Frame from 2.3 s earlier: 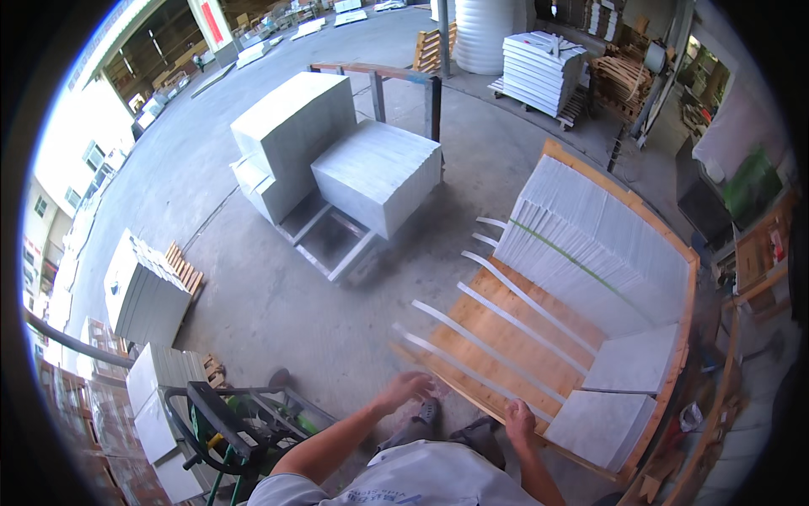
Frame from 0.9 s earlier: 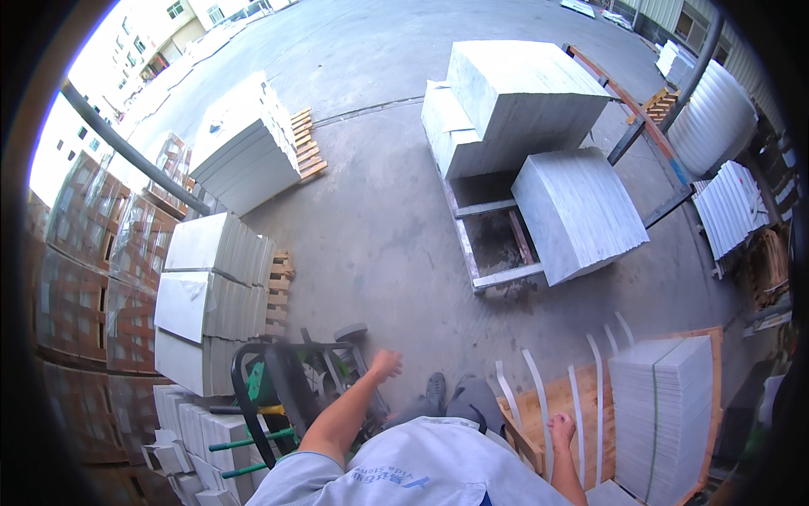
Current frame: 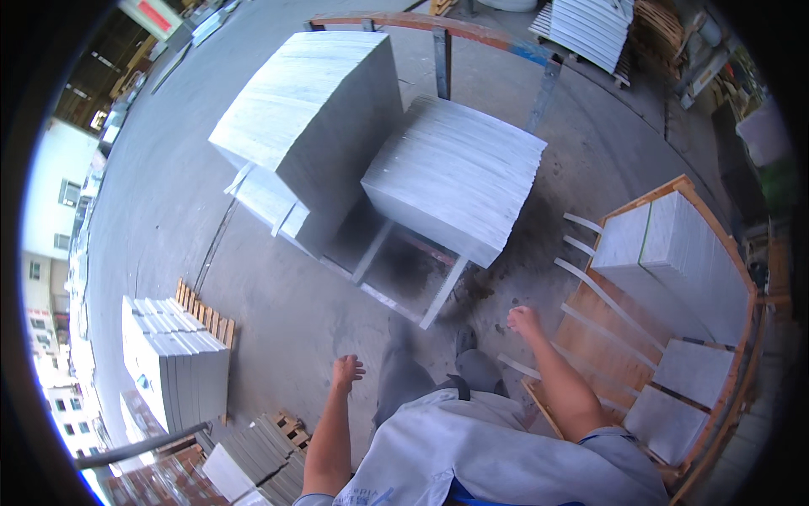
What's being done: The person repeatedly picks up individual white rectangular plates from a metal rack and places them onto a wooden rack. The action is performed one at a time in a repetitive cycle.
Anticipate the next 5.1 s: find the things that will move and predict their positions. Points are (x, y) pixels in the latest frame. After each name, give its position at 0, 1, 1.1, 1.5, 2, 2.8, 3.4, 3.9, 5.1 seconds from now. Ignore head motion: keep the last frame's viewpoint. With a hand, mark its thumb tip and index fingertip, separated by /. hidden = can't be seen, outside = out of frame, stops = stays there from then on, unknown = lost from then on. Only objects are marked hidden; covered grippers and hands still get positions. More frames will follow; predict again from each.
white rectangular stone plate: (427, 229) (429, 227) (430, 228) (429, 227) (426, 236) (417, 259) (418, 328) (447, 350) (520, 346)
left hand: (355, 357)/(357, 358) (367, 181)/(365, 185) (368, 183)/(364, 187) (368, 182)/(362, 188) (361, 191)/(351, 198) (344, 225)/(344, 230) (338, 282)/(339, 290) (365, 298)/(366, 306) (480, 303)/(473, 309)
right hand: (511, 311)/(509, 313) (497, 247)/(507, 258) (496, 247)/(507, 259) (494, 245)/(508, 259) (490, 257)/(500, 270) (452, 274)/(453, 277) (460, 347)/(460, 349) (497, 383)/(494, 381) (553, 369)/(549, 370)

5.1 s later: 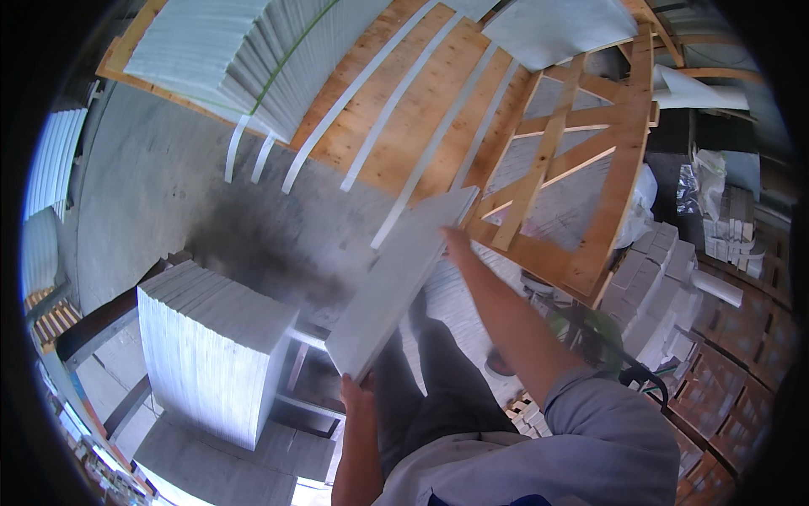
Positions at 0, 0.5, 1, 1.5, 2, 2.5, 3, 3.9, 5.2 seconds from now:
white rectangular stone plate: (398, 281) (443, 250) (482, 206) (453, 186) (487, 178) (487, 180) (516, 173) (526, 155) outside
left hand: (344, 374)/(353, 370) (408, 326)/(417, 315) (423, 256)/(430, 241) (448, 186)/(437, 183) (486, 176)/(480, 174) (478, 197)/(467, 194) (512, 190)/(502, 193) (520, 185)/(502, 191) outside
right hand: (435, 232)/(436, 231) (424, 292)/(422, 296) (587, 301)/(578, 287) (659, 241)/(648, 240) (675, 171)/(663, 172) (665, 111)/(654, 113) (643, 118)/(633, 116) (571, 155)/(564, 153) outside

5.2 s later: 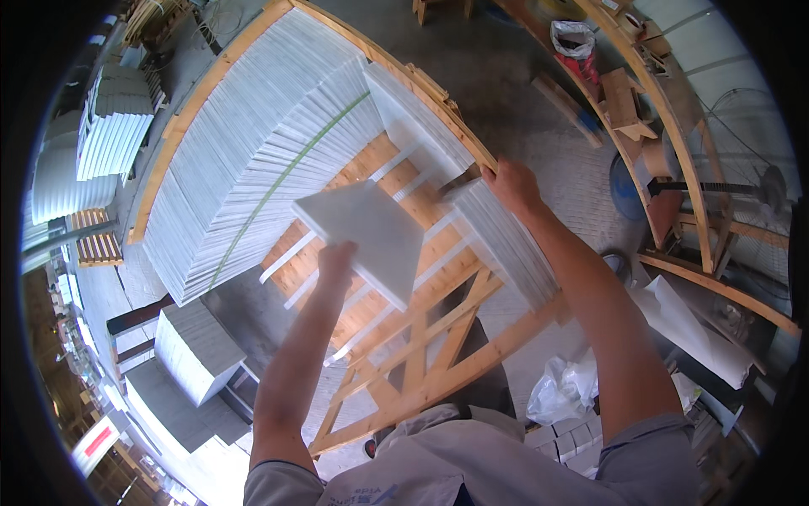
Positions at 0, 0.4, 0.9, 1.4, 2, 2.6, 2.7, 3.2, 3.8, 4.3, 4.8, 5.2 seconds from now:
white rectangular stone plate: (367, 234) (372, 191) (381, 174) (387, 166) (386, 162) (383, 162) (382, 164) (391, 153) (412, 139) stops
left hand: (354, 245)/(351, 244) (366, 183)/(363, 186) (376, 160)/(372, 164) (382, 149)/(378, 155) (383, 144)/(379, 149) (377, 143)/(373, 149) (376, 145)/(372, 150) (376, 123)/(385, 143) (404, 115)/(409, 129) (385, 130)/(387, 137) (370, 333)/(376, 331) (328, 374)/(333, 367)
right hand: (484, 167)/(499, 170) (485, 170)/(498, 174) (485, 172)/(498, 176) (486, 173)/(497, 177) (485, 172)/(498, 176) (485, 173)/(497, 178) (485, 172)/(497, 177) (485, 172)/(498, 176) (488, 172)/(499, 175) (488, 170)/(502, 173) (487, 166)/(505, 153) (417, 361)/(418, 354)

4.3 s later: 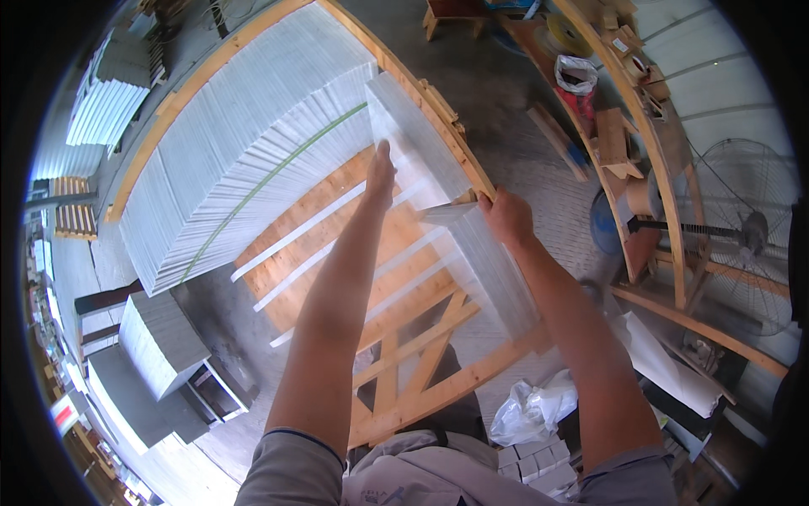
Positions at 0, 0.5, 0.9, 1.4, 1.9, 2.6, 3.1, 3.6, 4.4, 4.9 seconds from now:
left hand: (385, 142)/(384, 149) (343, 346)/(349, 345) (298, 384)/(303, 378) (267, 435)/(270, 427) (291, 483)/(293, 475) (307, 486)/(311, 482) (300, 491)/(304, 487) (253, 482)/(256, 478) (190, 438)/(195, 436) (167, 407)/(173, 407)
right hand: (483, 196)/(496, 201) (483, 192)/(502, 181) (393, 380)/(395, 373) (377, 421)/(385, 419) (383, 408)/(390, 406) (317, 424)/(321, 418) (259, 400)/(262, 397) (218, 406)/(221, 403) (216, 424)/(220, 422) (186, 366)/(193, 361)

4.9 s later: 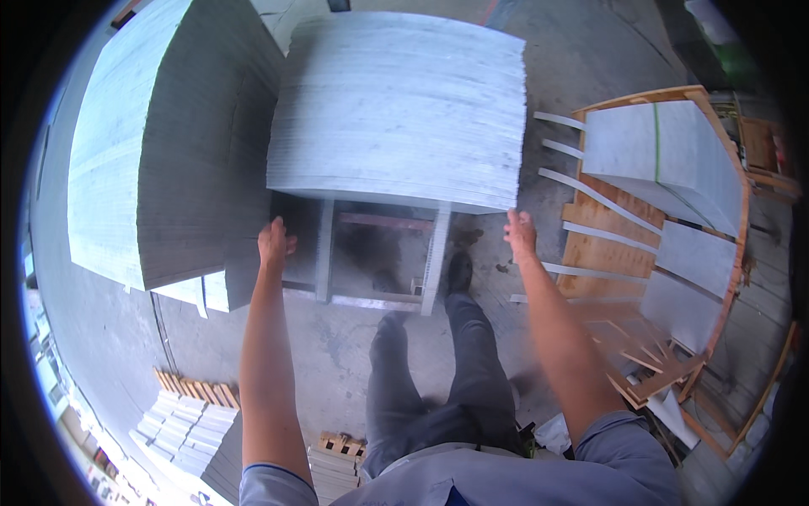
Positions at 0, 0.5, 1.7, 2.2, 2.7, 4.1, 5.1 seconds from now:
white rectangular stone plate: (389, 202) (391, 200) (391, 241) (430, 315) (478, 328) (564, 299) (600, 310)
left hand: (280, 218)/(284, 225) (279, 175)/(277, 182) (279, 250)/(284, 252) (313, 334)/(319, 335) (366, 348)/(372, 350) (544, 308)/(534, 311) (610, 308)/(604, 306)
right hand: (509, 210)/(513, 213) (500, 198)/(514, 203) (454, 252)/(453, 251) (491, 320)/(489, 316) (544, 336)/(537, 332) (565, 309)/(555, 310) (646, 419)/(642, 415)

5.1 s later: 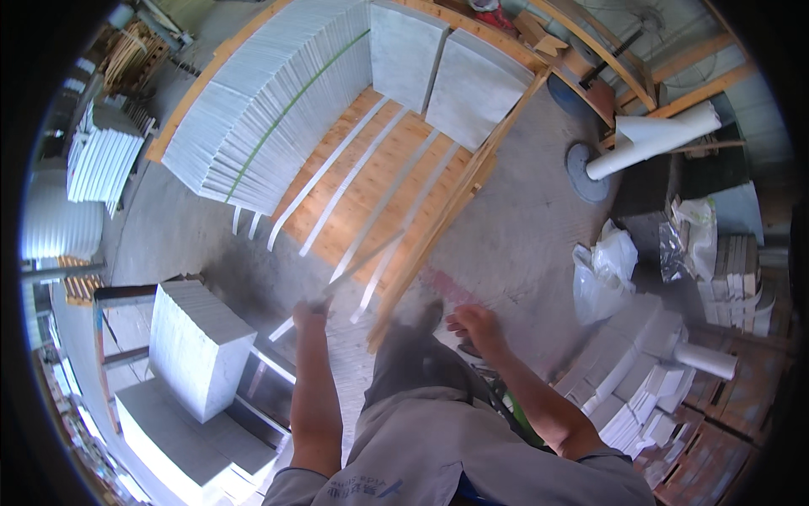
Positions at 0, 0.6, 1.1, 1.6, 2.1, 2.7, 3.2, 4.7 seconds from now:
white rectangular stone plate: (341, 281) (359, 257) (375, 259) (373, 256) (373, 255) (371, 246) (373, 233) (386, 59)
left hand: (303, 300)/(313, 295) (359, 255)/(360, 254) (397, 243)/(394, 253) (371, 255)/(377, 262) (367, 250)/(370, 258) (364, 252)/(369, 260) (365, 245)/(363, 256) (377, 54)/(373, 61)
right hand: (459, 314)/(453, 314) (508, 214)/(502, 218) (510, 177)/(507, 185) (500, 84)/(497, 92) (506, 93)/(505, 101) (489, 46)/(487, 55) (449, 29)/(458, 28) (450, 28)/(457, 27)

